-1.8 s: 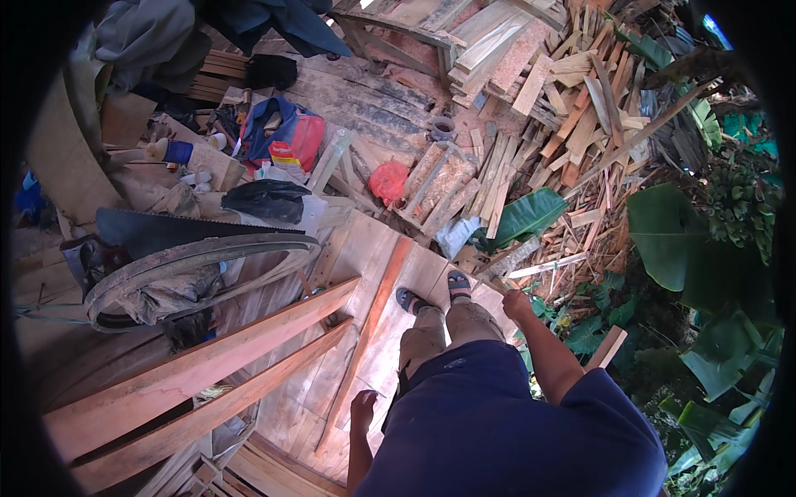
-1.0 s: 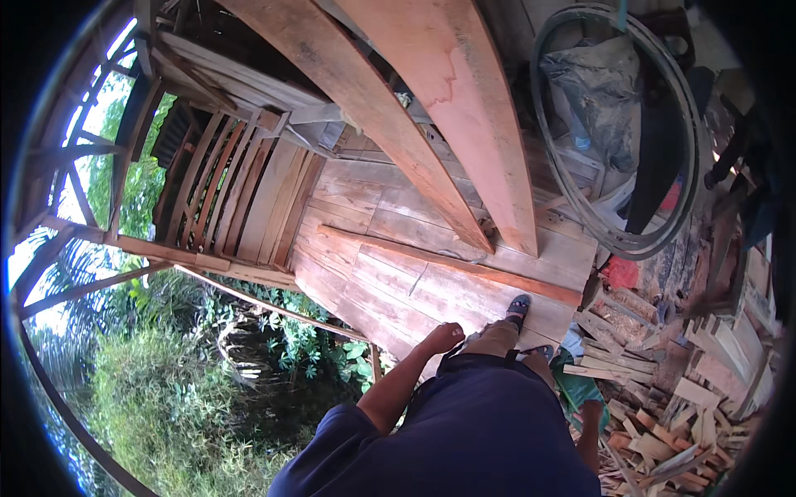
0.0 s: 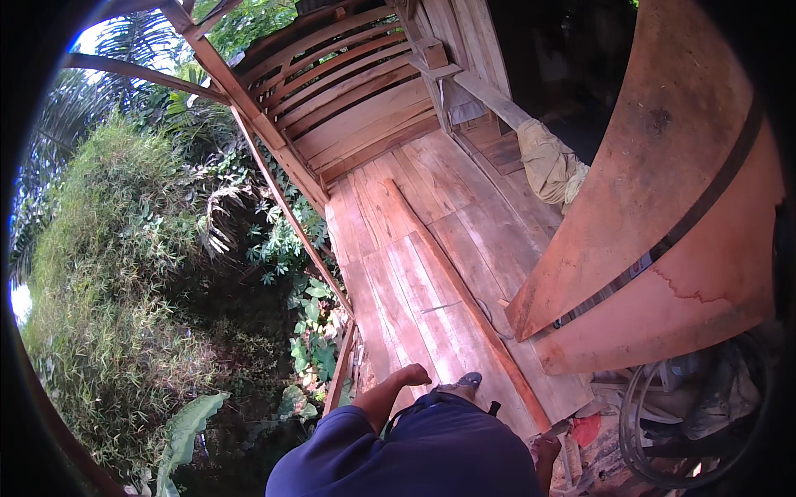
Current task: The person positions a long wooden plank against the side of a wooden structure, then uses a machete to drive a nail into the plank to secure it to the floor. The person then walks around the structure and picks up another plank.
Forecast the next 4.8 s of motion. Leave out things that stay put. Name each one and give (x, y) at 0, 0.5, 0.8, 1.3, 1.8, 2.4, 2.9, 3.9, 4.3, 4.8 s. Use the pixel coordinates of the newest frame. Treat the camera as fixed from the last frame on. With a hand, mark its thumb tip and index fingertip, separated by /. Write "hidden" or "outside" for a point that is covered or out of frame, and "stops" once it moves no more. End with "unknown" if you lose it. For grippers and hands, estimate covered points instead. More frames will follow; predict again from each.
left hand: (428, 383)/(424, 384) (447, 374)/(443, 373) (440, 383)/(435, 383) (434, 373)/(429, 373) (437, 386)/(434, 387) (381, 367)/(380, 371) (366, 371)/(369, 374) (430, 393)/(433, 390) (409, 342)/(413, 347) (416, 338)/(423, 344)
right hand: (538, 441)/(540, 438) (529, 471)/(530, 469) (537, 456)/(538, 453) (529, 467)/(530, 464) (540, 452)/(541, 449) (513, 362)/(512, 361) (475, 305)/(476, 307) (437, 253)/(436, 254) (434, 237)/(432, 237) (405, 233)/(402, 237)

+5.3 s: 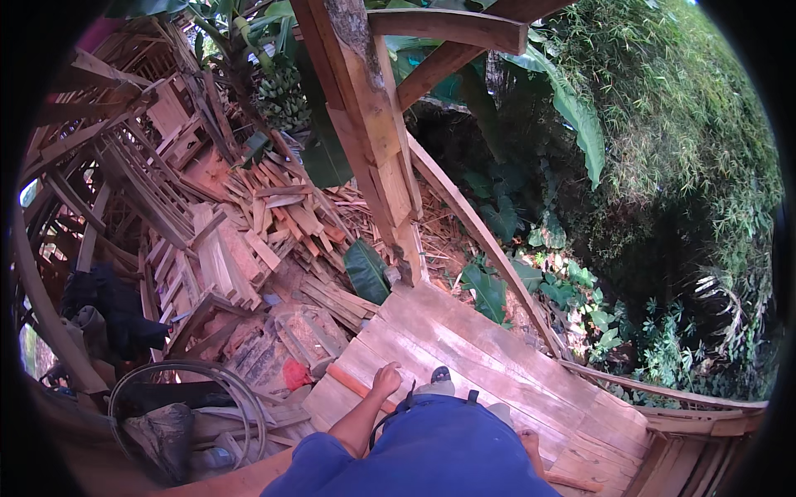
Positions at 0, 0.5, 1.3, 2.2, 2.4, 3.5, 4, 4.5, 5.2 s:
left hand: (397, 374)/(398, 368) (377, 401)/(375, 393) (388, 396)/(390, 393) (398, 397)/(386, 395) (410, 379)/(390, 371) (564, 400)/(563, 399) (593, 461)/(591, 458) (633, 462)/(633, 463) (649, 394)/(645, 388)
right hand: (515, 434)/(518, 431) (531, 390)/(533, 388) (534, 396)/(536, 387) (530, 379)/(537, 371) (525, 375)/(533, 367) (565, 406)/(563, 397) (614, 468)/(615, 450) (654, 467)/(655, 453) (676, 441)/(671, 438)

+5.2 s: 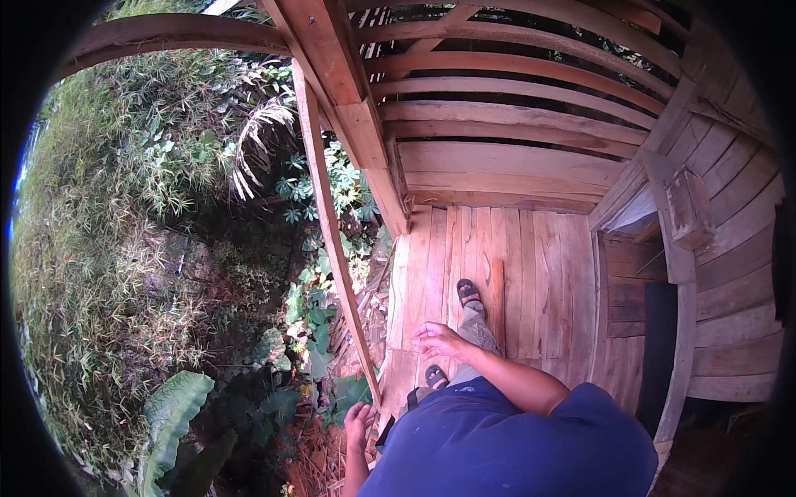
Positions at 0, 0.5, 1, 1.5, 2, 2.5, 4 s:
short wooden beam with nails: (397, 174) (395, 202) (387, 211) (395, 206) (372, 213) (360, 217) (379, 197)
left hand: (369, 408)/(365, 404) (426, 420)/(425, 422) (426, 400)/(424, 405) (434, 397)/(432, 404) (412, 236)/(402, 239) (404, 200)/(396, 208) (400, 335)/(393, 335)
right hand: (416, 341)/(414, 336) (401, 217)/(414, 194) (393, 200)/(397, 187) (396, 202)/(401, 185) (395, 209)/(401, 196) (399, 206)/(400, 197) (540, 400)/(545, 401)

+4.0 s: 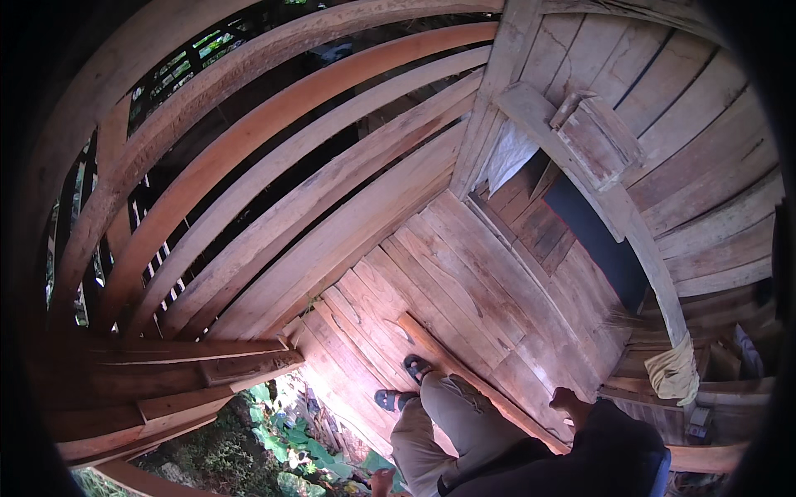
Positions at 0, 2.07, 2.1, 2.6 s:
left hand: (391, 468)/(385, 469) (497, 395)/(493, 391) (498, 396)/(493, 392) (527, 432)/(518, 427)
right hand: (550, 407)/(554, 401) (504, 489)/(505, 489) (505, 490)/(506, 490) outside

